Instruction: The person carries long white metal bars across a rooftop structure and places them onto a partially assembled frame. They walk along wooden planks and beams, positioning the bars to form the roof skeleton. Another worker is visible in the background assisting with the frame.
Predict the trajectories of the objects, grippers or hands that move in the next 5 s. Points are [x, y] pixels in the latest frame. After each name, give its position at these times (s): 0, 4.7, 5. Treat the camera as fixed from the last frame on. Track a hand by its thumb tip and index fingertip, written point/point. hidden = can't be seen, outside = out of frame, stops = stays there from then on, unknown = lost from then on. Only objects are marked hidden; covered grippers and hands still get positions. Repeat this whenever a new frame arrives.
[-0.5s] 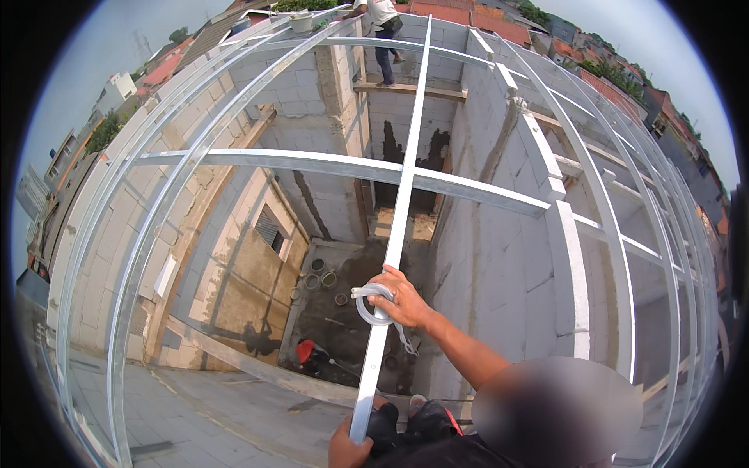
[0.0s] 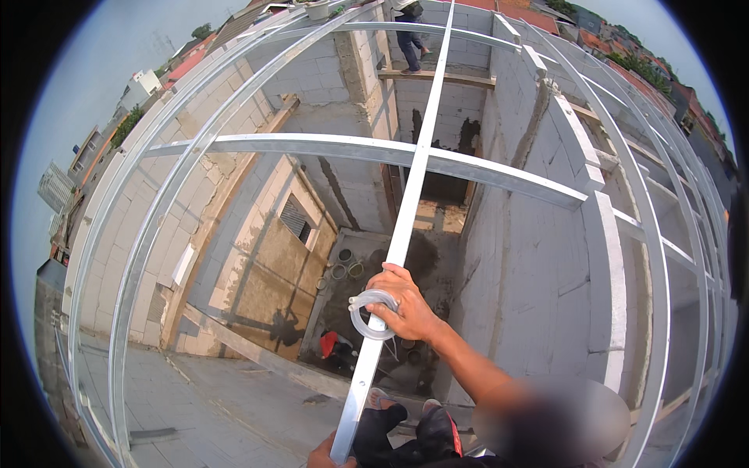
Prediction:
coiled clear plastic hose: [373, 314] hidden [341, 308]
left hand: [354, 456]/[348, 438] [140, 303]/[125, 304] [140, 302]/[125, 304]

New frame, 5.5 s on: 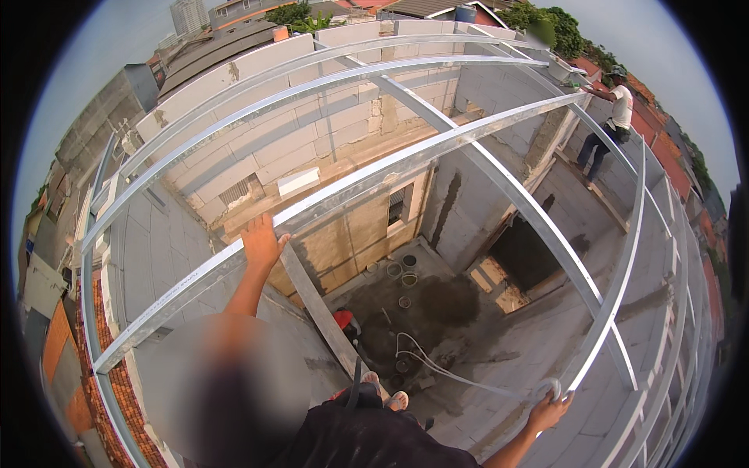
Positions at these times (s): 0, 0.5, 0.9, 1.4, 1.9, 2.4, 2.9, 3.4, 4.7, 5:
coiled clear plastic hose: [547, 392] [552, 387] [566, 403] [562, 398] [560, 393] [555, 394] [559, 395] [558, 387] [560, 398] [560, 394]
left hand: [288, 234]/[269, 221] [288, 235]/[271, 221] [293, 241]/[277, 225] [285, 241]/[271, 226] [281, 239]/[269, 224] [282, 239]/[269, 225] [283, 226]/[267, 213] [125, 335]/[304, 294] [269, 244]/[255, 241] [269, 242]/[254, 237]
right hand: [552, 392]/[560, 391] [555, 390]/[563, 387] [566, 400]/[572, 399] [562, 399]/[565, 399] stops

